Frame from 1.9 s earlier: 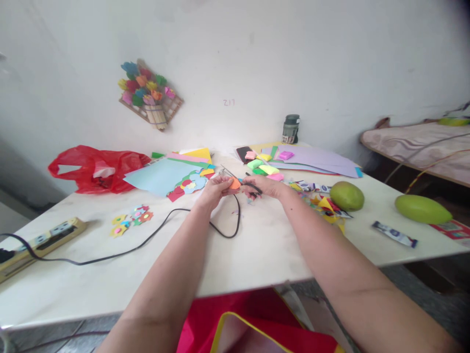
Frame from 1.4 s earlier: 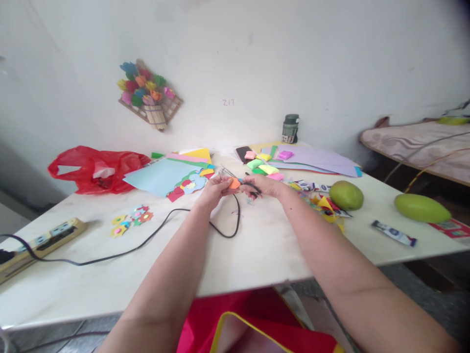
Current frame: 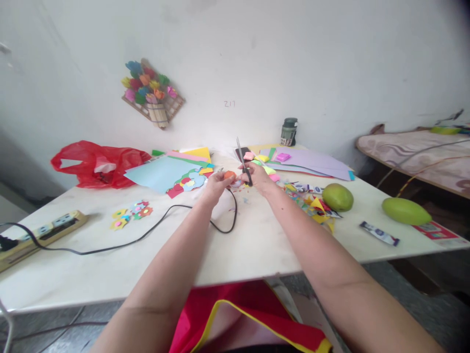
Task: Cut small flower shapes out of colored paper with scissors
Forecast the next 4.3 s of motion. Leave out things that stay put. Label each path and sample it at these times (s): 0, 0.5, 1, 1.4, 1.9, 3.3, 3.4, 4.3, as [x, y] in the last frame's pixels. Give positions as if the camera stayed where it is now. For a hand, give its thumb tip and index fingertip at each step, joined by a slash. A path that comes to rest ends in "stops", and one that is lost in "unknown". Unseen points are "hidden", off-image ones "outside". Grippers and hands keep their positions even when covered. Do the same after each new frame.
black-handled scissors: [244, 164] [240, 178] [240, 186] stops
small orange paper piece: [230, 176] [219, 178] [215, 180] [222, 183] stops
left hand: [236, 176]/[232, 178] [224, 175]/[221, 180] [220, 181]/[218, 182] [224, 183]/[223, 184] stops
right hand: [238, 178]/[240, 169] [235, 183]/[239, 183] [234, 193]/[239, 194] stops

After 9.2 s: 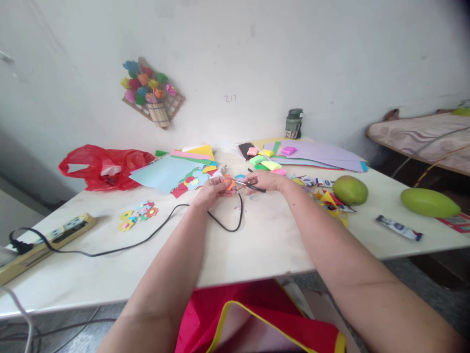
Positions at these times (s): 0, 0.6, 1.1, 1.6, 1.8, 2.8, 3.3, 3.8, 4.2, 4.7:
right hand: [245, 195]/[242, 190] [244, 192]/[244, 191] [245, 192]/[244, 191] [245, 192]/[244, 191] [244, 192]/[243, 191] [244, 191]/[247, 191] [244, 191]/[249, 191] stops

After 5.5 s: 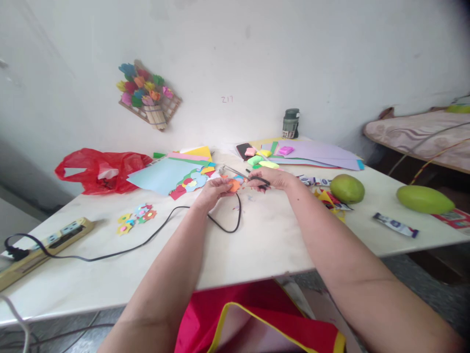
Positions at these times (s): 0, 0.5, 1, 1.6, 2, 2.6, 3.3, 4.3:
black-handled scissors: [249, 177] [244, 171] [243, 170] [242, 171] [241, 169] [243, 175] [245, 182] [244, 182]
small orange paper piece: [234, 186] [236, 187] [237, 187] [238, 189] [237, 184] [229, 180] stops
right hand: [246, 186]/[250, 187] [241, 186]/[241, 178] [240, 184]/[239, 176] [241, 184]/[238, 175] [242, 182]/[238, 173] [239, 185]/[241, 181] [238, 190]/[247, 191] [239, 191]/[243, 191]

